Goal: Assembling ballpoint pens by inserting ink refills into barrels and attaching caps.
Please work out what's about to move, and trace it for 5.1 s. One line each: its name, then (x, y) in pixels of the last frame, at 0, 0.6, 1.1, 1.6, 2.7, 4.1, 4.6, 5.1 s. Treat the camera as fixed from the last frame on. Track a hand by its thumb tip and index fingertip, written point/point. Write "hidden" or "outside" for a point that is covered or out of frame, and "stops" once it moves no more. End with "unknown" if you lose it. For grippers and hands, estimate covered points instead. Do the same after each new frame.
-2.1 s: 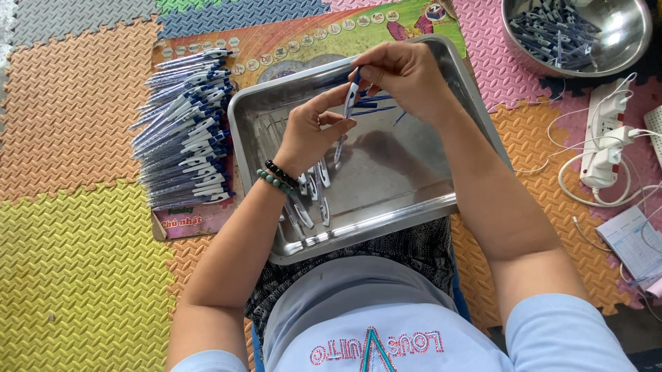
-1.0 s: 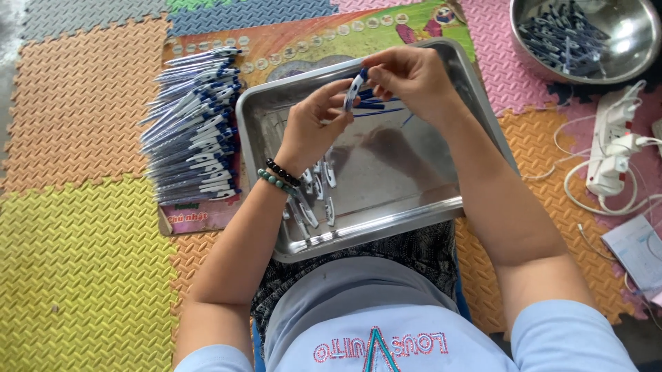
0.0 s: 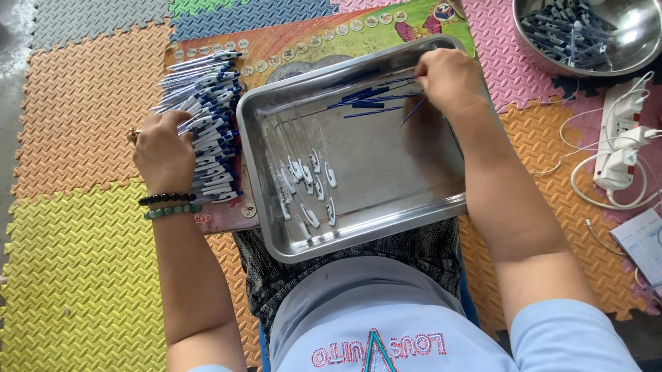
clear pen barrel with white clip: (327, 163) (328, 166) (362, 167) (389, 128) (352, 124) (351, 124) (353, 126) (347, 119)
thin blue ink refill: hidden hidden hidden hidden hidden (392, 49) (382, 59) (351, 108)
left hand: (191, 137)/(190, 118) (334, 145)/(312, 152) (338, 156)/(365, 163) (365, 141)/(386, 119) (355, 133)/(359, 103) (353, 133)/(356, 102) (356, 134)/(360, 104) (352, 125)/(353, 93)
right hand: (418, 79)/(417, 78) (435, 91)/(435, 86) (400, 78)/(400, 81) (395, 56)/(396, 49) (361, 82)/(361, 75) (403, 25)/(413, 2) (388, 39)/(395, 16) (364, 71)/(362, 68)

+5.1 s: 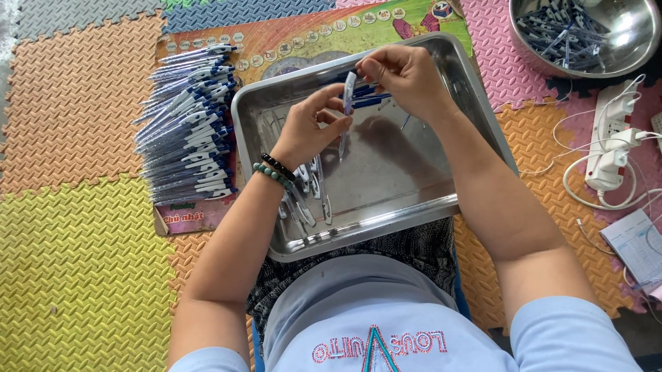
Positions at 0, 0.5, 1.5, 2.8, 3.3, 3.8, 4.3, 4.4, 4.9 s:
clear pen barrel with white clip: (345, 116) (337, 107) (350, 119) (353, 119) (353, 120) (348, 115) (348, 114) (347, 113) (189, 73)
left hand: (350, 123)/(351, 90) (342, 113)/(337, 81) (353, 127)/(357, 96) (356, 128)/(361, 97) (356, 128)/(359, 96) (353, 122)/(357, 102) (350, 120)/(357, 101) (350, 120)/(357, 100) (181, 86)/(191, 69)
right hand: (363, 68)/(360, 64) (368, 99)/(369, 96) (373, 56)/(377, 52) (366, 70)/(368, 61) (358, 76)/(366, 67) (371, 68)/(366, 64) (366, 73)/(366, 74) (367, 73)/(365, 71) (370, 72)/(369, 65)

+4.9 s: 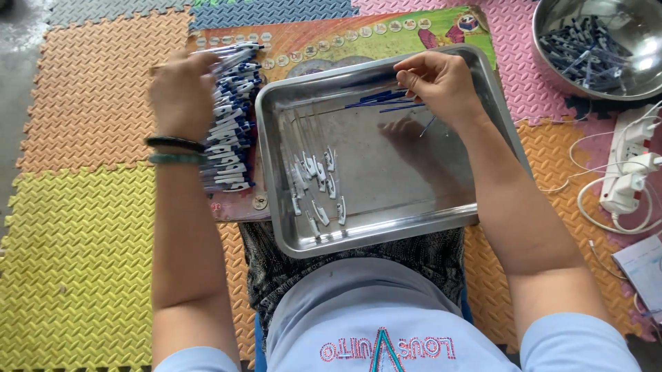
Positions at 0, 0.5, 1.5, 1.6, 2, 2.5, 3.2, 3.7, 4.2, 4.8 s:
clear pen barrel with white clip: (340, 202) (340, 202) (340, 202) (340, 202) (385, 155) (372, 132) (370, 134) (368, 130) (366, 129) (356, 115)
thin blue ink refill: hidden hidden hidden hidden hidden hidden hidden (427, 121) (424, 117) (418, 65)
left hand: (210, 78)/(221, 62) (196, 106)/(203, 96) (337, 183)/(354, 186) (331, 217)/(356, 206) (391, 166)/(399, 159) (382, 122)/(383, 102) (379, 123)/(379, 102) (371, 114)/(373, 81) (373, 118)/(373, 83) (356, 99)/(355, 74)
right hand: (396, 76)/(395, 69) (402, 77)/(401, 72) (404, 114)/(403, 110) (402, 109)/(401, 104) (433, 41)/(438, 29) (387, 83)/(391, 74) (387, 92)/(383, 90) (432, 92)/(467, 87) (422, 109)/(442, 109) (415, 65)/(426, 33)

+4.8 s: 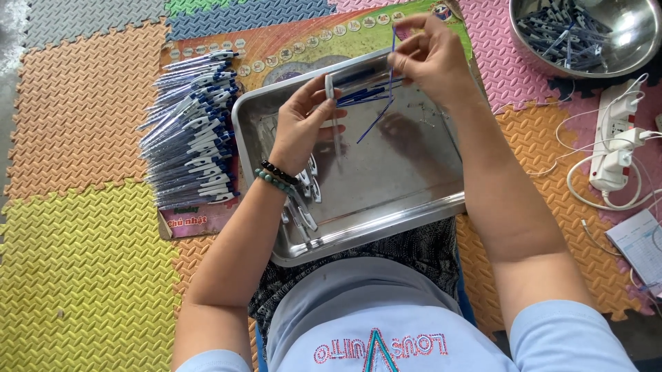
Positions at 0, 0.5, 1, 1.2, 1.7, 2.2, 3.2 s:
clear pen barrel with white clip: (334, 117) (347, 135) (347, 131) (345, 129) (336, 118) (313, 100) (345, 129)
thin blue ink refill: (392, 61) (381, 58) (357, 92) (347, 117) hidden hidden hidden
dark blue pen cap: hidden hidden hidden hidden hidden (357, 97) (364, 72)
left hand: (333, 101)/(330, 75) (353, 120)/(359, 99) (353, 116)/(359, 94) (349, 115)/(355, 91) (335, 101)/(324, 63) (310, 86)/(292, 53) (351, 116)/(353, 94)
right hand: (389, 62)/(396, 29) (384, 44)/(396, 15) (360, 75)/(362, 56) (357, 82)/(352, 76) (367, 74)/(364, 64) (371, 98)/(368, 87) (363, 70)/(360, 49)

